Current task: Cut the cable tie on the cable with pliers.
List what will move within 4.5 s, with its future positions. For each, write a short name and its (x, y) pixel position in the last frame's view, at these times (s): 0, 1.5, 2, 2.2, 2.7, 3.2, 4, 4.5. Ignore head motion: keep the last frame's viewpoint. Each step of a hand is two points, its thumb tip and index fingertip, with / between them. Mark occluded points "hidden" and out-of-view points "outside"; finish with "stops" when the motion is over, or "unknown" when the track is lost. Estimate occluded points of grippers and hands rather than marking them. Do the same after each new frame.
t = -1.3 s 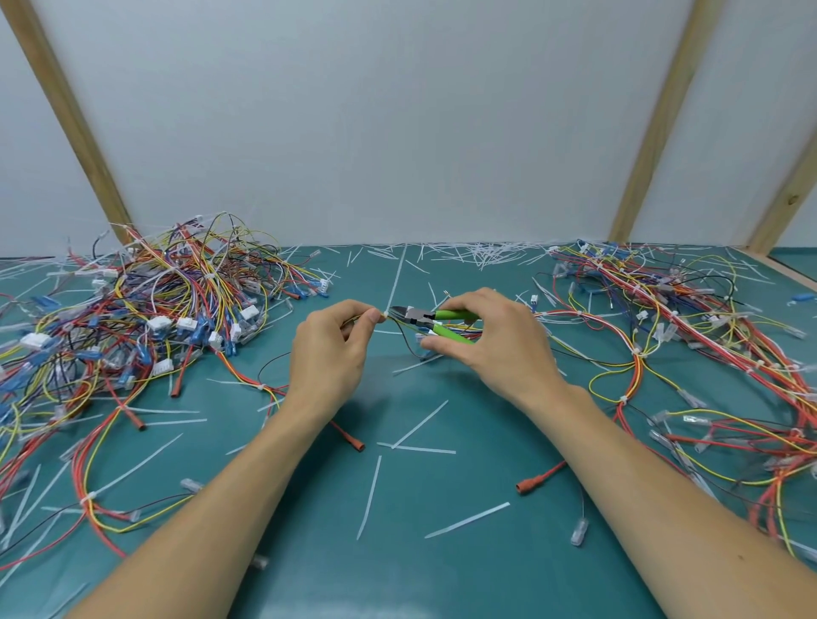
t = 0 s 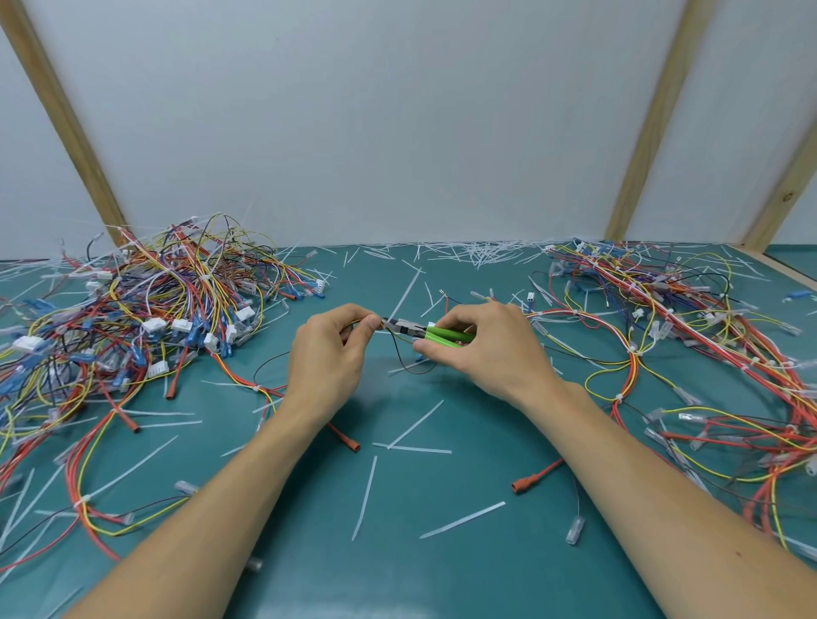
green-handled cutting pliers: (431, 333) (434, 341) (434, 341) (434, 340) (416, 389) (433, 410) stops
multicolored wire harness: (562, 311) (561, 311) (562, 312) (562, 311) (548, 312) (558, 312) (542, 338) (536, 344)
left hand: (373, 313)/(378, 327) (376, 317)/(382, 333) (376, 316)/(384, 332) (376, 315)/(384, 331) (344, 301)/(352, 322) (346, 294)/(366, 297) (315, 299)/(326, 289) (389, 322)/(401, 326)
right hand: (415, 342)/(436, 338) (444, 293)/(439, 338) (439, 294)/(440, 335) (439, 294)/(442, 336) (421, 361)/(457, 367) (454, 310)/(443, 320) (432, 345)/(441, 355) (434, 314)/(435, 329)

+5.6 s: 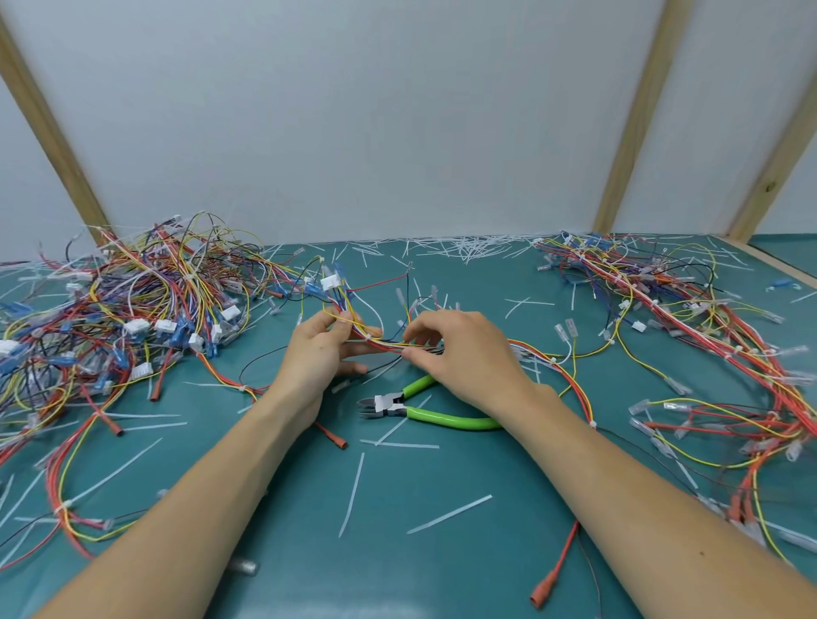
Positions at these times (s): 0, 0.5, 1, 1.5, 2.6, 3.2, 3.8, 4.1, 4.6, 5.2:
multicolored wire harness: (521, 347) (395, 336) (403, 306) (397, 300) (425, 335) (415, 297) (383, 327) (369, 326) (399, 281) (309, 276)
left hand: (348, 311)/(359, 323) (327, 300)/(346, 304) (368, 303)/(379, 310) (412, 327)/(416, 342) (331, 287)/(346, 295) (394, 310)/(409, 316) (354, 290)/(364, 297) (350, 287)/(366, 286) (409, 327)/(413, 332) (333, 284)/(334, 286)
right hand: (401, 347)/(406, 340) (392, 336)/(405, 352) (407, 308)/(428, 344) (405, 300)/(415, 321) (419, 330)/(419, 352) (419, 302)/(405, 303) (384, 337)/(400, 320) (385, 363)/(384, 371) (406, 312)/(401, 309) (420, 296)/(371, 376)

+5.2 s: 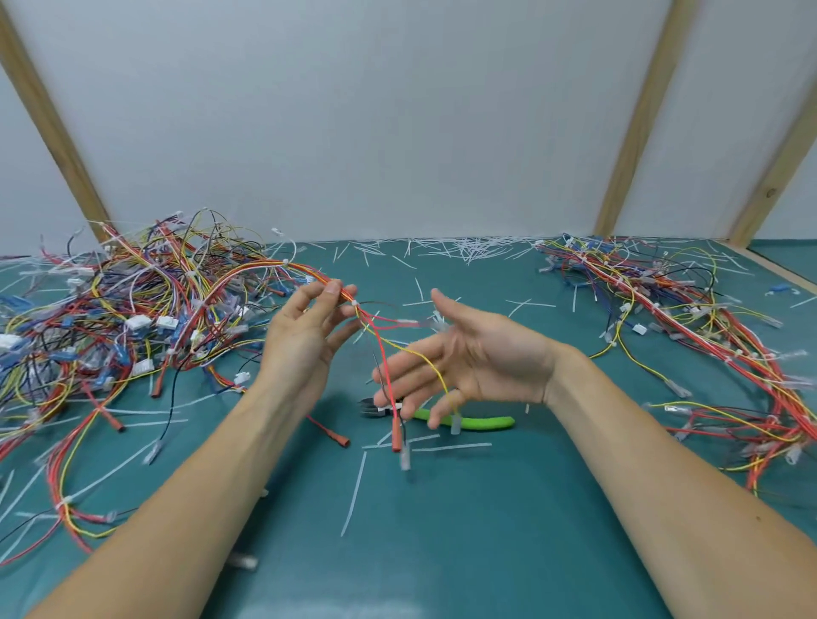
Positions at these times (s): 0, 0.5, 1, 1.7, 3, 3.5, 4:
multicolored wire harness: (313, 274) (343, 273) (447, 329) (455, 344) (519, 320) (657, 310) (709, 318)
left hand: (337, 283)/(338, 285) (376, 301)/(382, 297) (442, 390)/(465, 395) (334, 277)/(359, 292) (546, 382)/(537, 416) (750, 393)/(738, 394) (459, 302)/(479, 303)
right hand: (424, 295)/(375, 375) (486, 258)/(480, 299) (465, 251)/(399, 322) (443, 312)/(438, 340) (545, 168)/(530, 184) (629, 191)/(623, 197) (636, 268)/(629, 260)

